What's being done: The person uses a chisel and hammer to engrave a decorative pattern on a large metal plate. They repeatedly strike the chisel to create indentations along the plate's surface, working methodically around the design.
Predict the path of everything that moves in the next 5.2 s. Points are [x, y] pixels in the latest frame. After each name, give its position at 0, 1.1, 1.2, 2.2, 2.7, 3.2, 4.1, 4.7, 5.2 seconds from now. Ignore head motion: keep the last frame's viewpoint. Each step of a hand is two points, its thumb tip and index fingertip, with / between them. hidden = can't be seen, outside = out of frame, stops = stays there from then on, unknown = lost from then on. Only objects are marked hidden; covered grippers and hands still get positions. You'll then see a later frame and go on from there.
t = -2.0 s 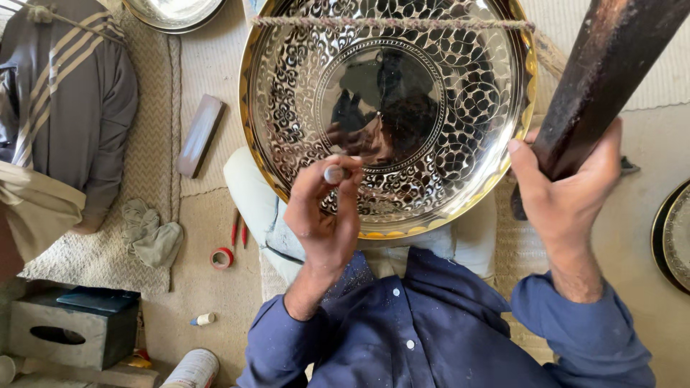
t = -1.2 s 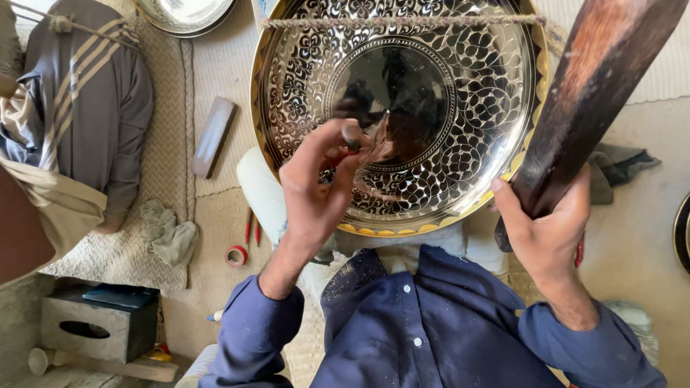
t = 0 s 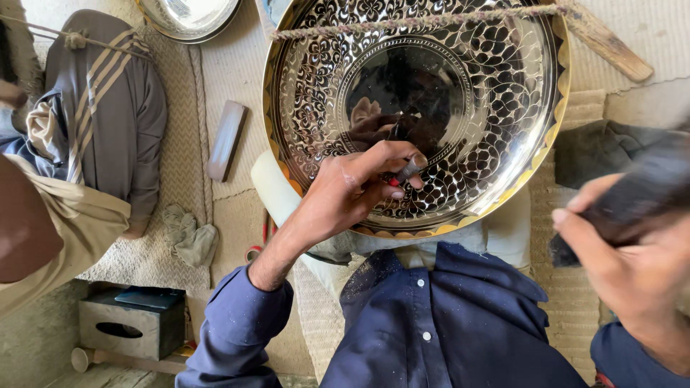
dark wooden striking stick: [636, 199] [501, 173] [540, 152] [575, 139] [530, 159] [506, 165] [495, 163] [504, 162] [516, 155]
right hand: [562, 210]/[580, 211] [548, 214]/[559, 141] [551, 212]/[557, 145] [550, 204]/[591, 123] [553, 200]/[574, 145] [545, 199]/[563, 143] [540, 196]/[548, 124] [547, 199]/[560, 130] [543, 205]/[536, 135]

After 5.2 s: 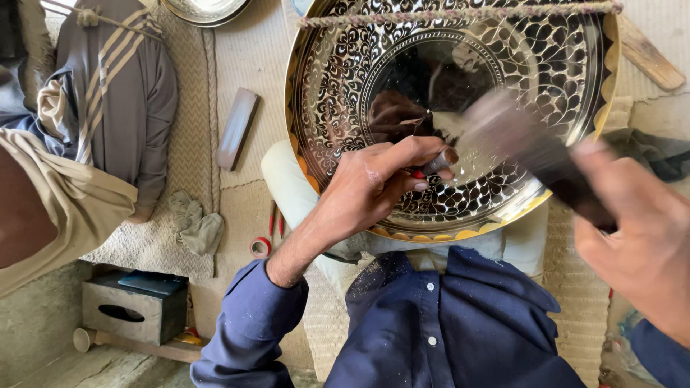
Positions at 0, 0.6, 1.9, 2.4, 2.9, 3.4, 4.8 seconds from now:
small metal chisel with red tape: [432, 166] [408, 153] [423, 158] [424, 163] [430, 159] [434, 160] [457, 160]
dark wooden striking stick: [544, 160] [617, 227] [654, 146] [518, 160] [554, 132] [536, 149] [649, 166]
left hand: [418, 179]/[443, 142] [417, 182]/[408, 133] [420, 179]/[428, 136] [412, 176]/[430, 137] [411, 175]/[437, 137] [416, 175]/[437, 135] [442, 183]/[470, 143]
right hand: [569, 214]/[570, 140] [538, 219]/[595, 197] [584, 200]/[601, 181] [584, 196]/[576, 125] [585, 202]/[567, 132] [577, 202]/[579, 121] [569, 213]/[611, 184]

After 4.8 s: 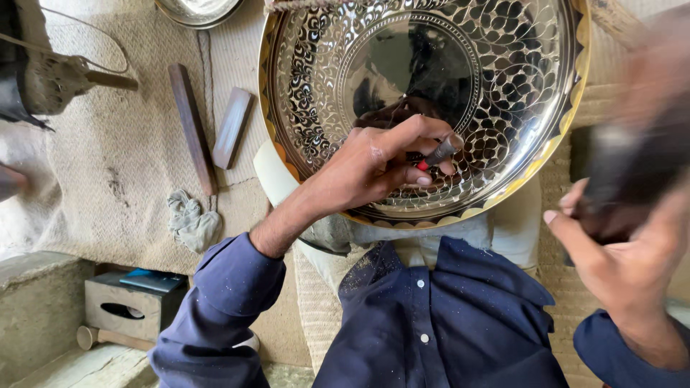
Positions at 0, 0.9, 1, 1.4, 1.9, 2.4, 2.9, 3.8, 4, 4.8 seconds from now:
small metal chisel with red tape: [439, 154] [443, 160] [444, 161] [445, 163] [437, 166] [432, 151] [434, 145] [441, 147] [440, 148] [419, 129]
dark wooden striking stick: [636, 156] [570, 127] [531, 146] [542, 143] [517, 163] [647, 196] [603, 107] [540, 141] [546, 137] [617, 178]
left hand: [425, 178]/[449, 136] [423, 177]/[454, 139] [425, 177]/[457, 135] [428, 179]/[459, 140] [421, 174]/[456, 138] [412, 162]/[443, 134] [426, 166]/[443, 126] [422, 163]/[441, 133] [423, 162]/[442, 131] [421, 157]/[422, 110]
right hand: [557, 207]/[599, 176] [566, 198]/[608, 124] [559, 201]/[597, 127] [560, 210]/[606, 128] [559, 205]/[573, 140] [599, 195]/[617, 194] [572, 191]/[590, 112] [603, 179]/[592, 126] [593, 181]/[597, 143] [539, 199]/[608, 166]

